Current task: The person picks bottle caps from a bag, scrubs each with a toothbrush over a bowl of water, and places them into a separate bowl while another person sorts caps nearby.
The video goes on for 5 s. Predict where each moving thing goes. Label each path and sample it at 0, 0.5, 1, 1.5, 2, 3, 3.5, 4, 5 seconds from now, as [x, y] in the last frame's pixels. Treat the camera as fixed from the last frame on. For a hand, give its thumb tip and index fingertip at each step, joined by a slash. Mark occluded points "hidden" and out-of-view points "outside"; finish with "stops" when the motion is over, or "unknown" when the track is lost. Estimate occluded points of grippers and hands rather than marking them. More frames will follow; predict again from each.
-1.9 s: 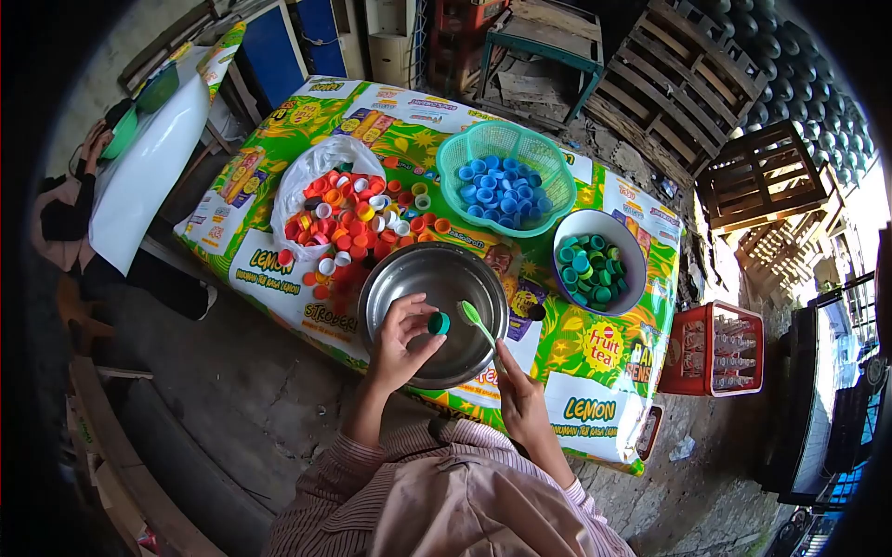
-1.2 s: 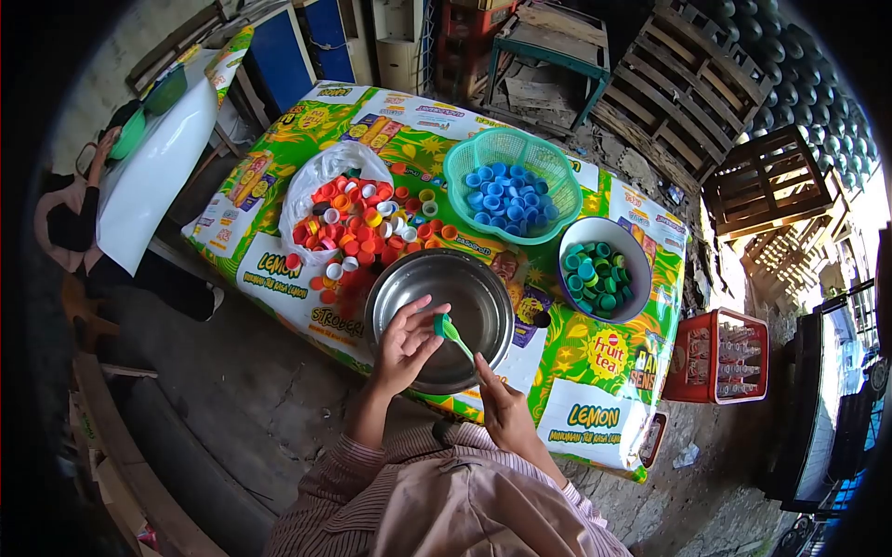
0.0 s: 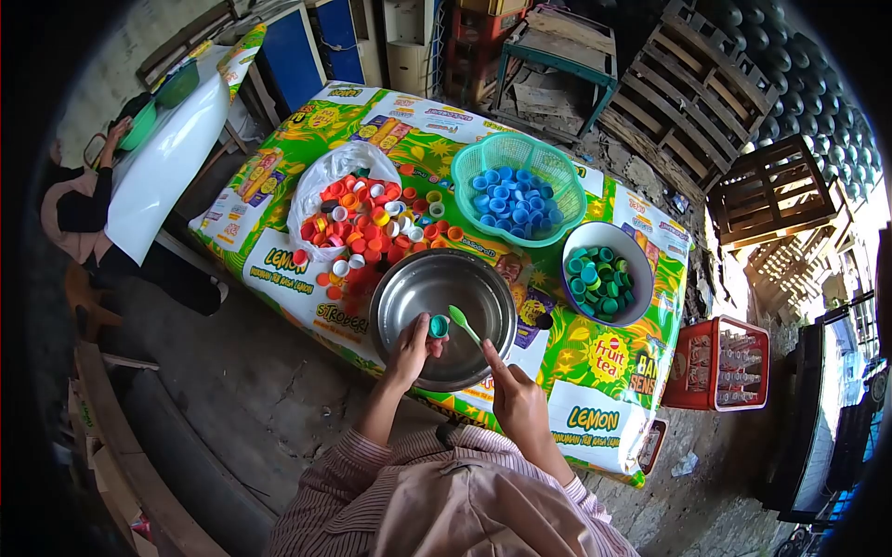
green and white toothbrush: [472, 334] [472, 337] [469, 340] [482, 336] [462, 346] [481, 333] [469, 338] [508, 342] [492, 328]
teal green bottle cap: [438, 326] [445, 317] [438, 326] [435, 327] [440, 331] [438, 325] [446, 316] [449, 311] [446, 318]
left hand: [420, 314]/[444, 322] [446, 324]/[456, 311] [429, 315]/[437, 331] [423, 309]/[435, 341] [434, 313]/[440, 340] [426, 310]/[441, 341] [436, 313]/[445, 315] [430, 302]/[463, 310] [448, 323]/[442, 305]
right hand: [495, 380]/[488, 342] [493, 380]/[489, 345] [493, 388]/[485, 350] [506, 383]/[497, 346] [494, 390]/[482, 353] [512, 380]/[499, 343] [489, 385]/[487, 348] [512, 392]/[519, 353] [510, 370]/[508, 337]

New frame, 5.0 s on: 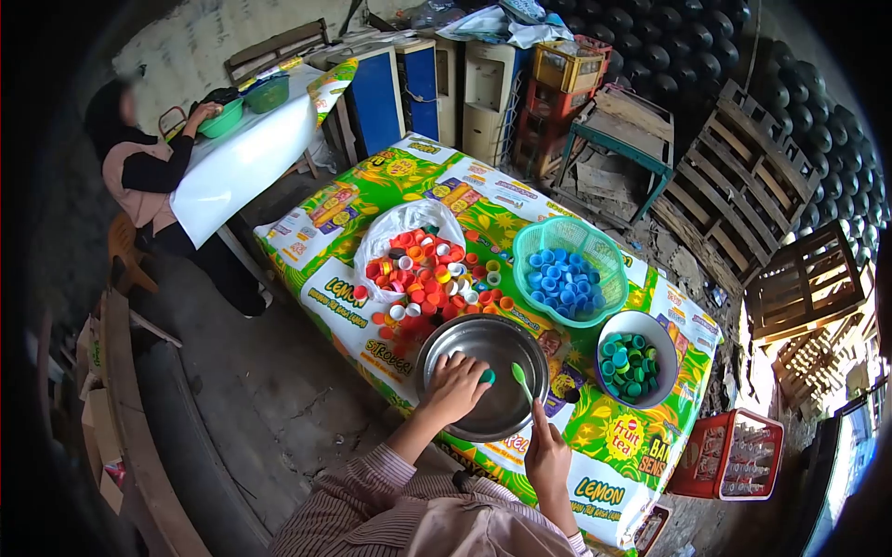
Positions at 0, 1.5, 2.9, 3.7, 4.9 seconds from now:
green and white toothbrush: [527, 391] [665, 339] [545, 354] [594, 427] [511, 389]
teal green bottle cap: hidden hidden [407, 273] [487, 376] [488, 367]
left hand: [489, 381]/[486, 364] [452, 360]/[457, 338] [408, 284]/[413, 264] [480, 384]/[492, 371] [482, 381]/[490, 351]
right hand: [535, 431]/[539, 401] [635, 370]/[668, 352] [521, 370]/[540, 353] [567, 444]/[585, 429] [513, 429]/[523, 398]

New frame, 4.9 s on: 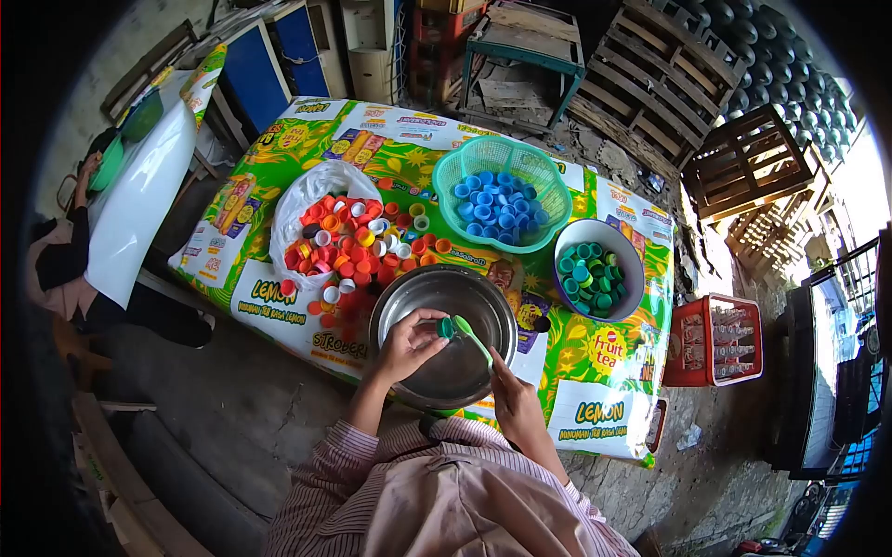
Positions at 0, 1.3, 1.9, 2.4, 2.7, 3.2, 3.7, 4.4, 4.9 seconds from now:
green and white toothbrush: [478, 344] [486, 358] [486, 357] [474, 347] [480, 341] [480, 337] [485, 328] [496, 325] [511, 318]
teal green bottle cap: [446, 327] [468, 333] [457, 339] [447, 329] [455, 324] [452, 318] [457, 309] [443, 307] [435, 292]
left hand: [445, 345]/[442, 310] [462, 343]/[465, 321] [440, 332]/[457, 329] [432, 312]/[451, 333] [439, 307]/[457, 326] [436, 301]/[455, 318] [447, 298]/[459, 306] [419, 290]/[449, 301] [415, 281]/[447, 285]
right hand: [495, 386]/[494, 351] [507, 401]/[504, 369] [516, 391]/[509, 358] [502, 380]/[497, 346] [500, 378]/[498, 345] [503, 371]/[503, 337] [504, 365]/[505, 332] [514, 367]/[515, 328] [521, 365]/[526, 318]

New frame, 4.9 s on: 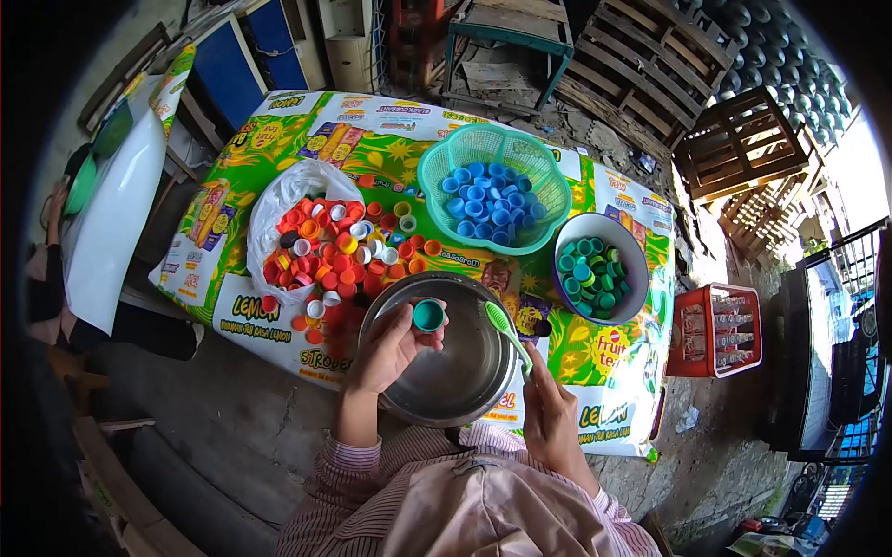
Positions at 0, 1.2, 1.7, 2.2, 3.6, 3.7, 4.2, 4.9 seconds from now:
green and white toothbrush: [514, 341] [458, 350] [544, 328] [500, 330] [829, 462] [820, 477] [754, 438] [696, 405]
teal green bottle cap: [428, 316] [430, 319] [434, 328] [478, 367] hidden hidden hidden hidden
teal green bottle cap: hidden hidden hidden hidden [319, 201] [318, 198] [372, 226] [453, 338]
left hand: [405, 306]/[441, 307] [402, 310]/[438, 307] [407, 320]/[441, 315] [475, 386]/[472, 360] [319, 195]/[309, 193] [320, 194]/[310, 194] [372, 222]/[363, 220] [450, 349]/[460, 331]
right hand: [527, 391]/[532, 342] [488, 398]/[484, 347] [519, 380]/[523, 347] [472, 377]/[473, 377] [799, 538]/[748, 548] outside/[740, 553] unknown

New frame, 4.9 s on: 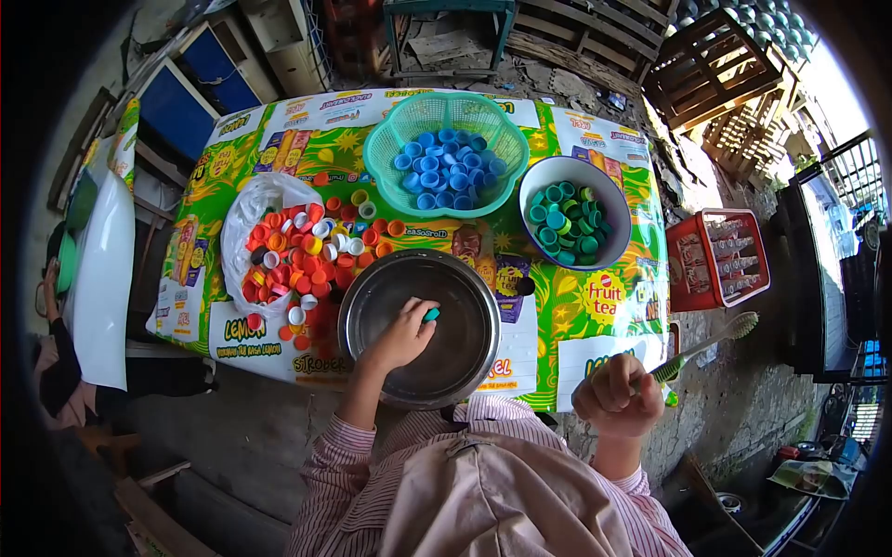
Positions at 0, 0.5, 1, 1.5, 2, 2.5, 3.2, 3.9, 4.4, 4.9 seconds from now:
green and white toothbrush: [693, 350] [557, 308] [461, 328] [458, 338] [462, 350] [488, 331] [496, 320] [480, 320] [466, 328] [469, 327]
teal green bottle cap: [431, 315] [440, 314] [428, 320] [427, 333] [428, 343] [423, 344] [431, 340] [426, 327] [429, 326] [422, 333]
left hand: [430, 327]/[436, 306] [444, 331]/[437, 306] [442, 332]/[402, 278] [438, 347]/[390, 289] [441, 353]/[386, 303] [435, 356]/[382, 309] [443, 355]/[416, 327] [434, 339]/[395, 292] [438, 336]/[371, 288] [434, 345]/[378, 301]
right hand: [653, 377]/[623, 402] [533, 357]/[541, 352] [501, 374]/[483, 333] [504, 385]/[478, 349] [518, 383]/[487, 354] [533, 367]/[510, 336] [538, 366]/[524, 330] [520, 359]/[505, 328] [517, 360]/[494, 330] [513, 365]/[496, 332]

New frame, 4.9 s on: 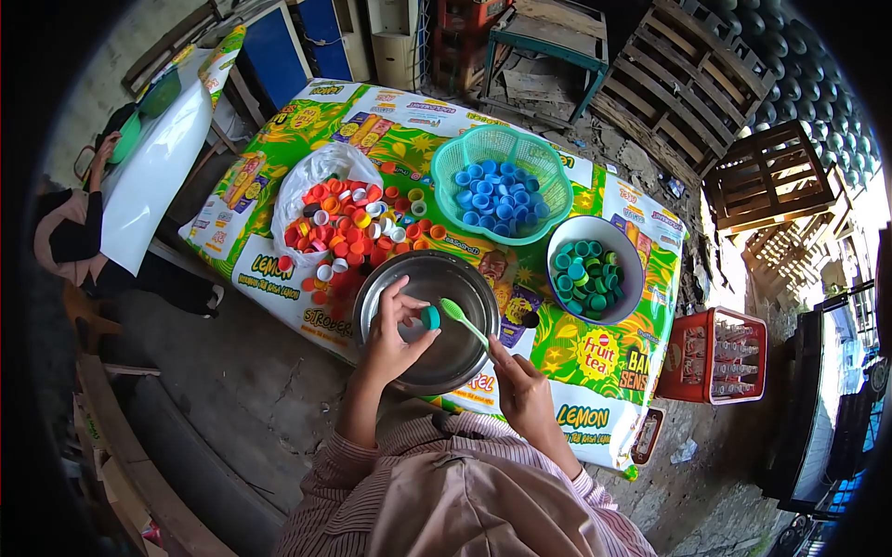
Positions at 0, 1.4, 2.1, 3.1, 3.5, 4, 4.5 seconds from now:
green and white toothbrush: [471, 326] [465, 326] [477, 315] [509, 172] [311, 171] [327, 170] [325, 164]
teal green bottle cap: [431, 317] [431, 325] [449, 353] hidden hidden hidden hidden
left hand: [436, 332]/[405, 277] [435, 336]/[398, 268] [452, 364]/[451, 331] unknown
right hand: [496, 373]/[492, 336] [490, 369]/[483, 337] [466, 356]/[470, 346] [495, 227]/[511, 205] [319, 185]/[328, 182] [327, 182]/[335, 175] [323, 182]/[336, 178]

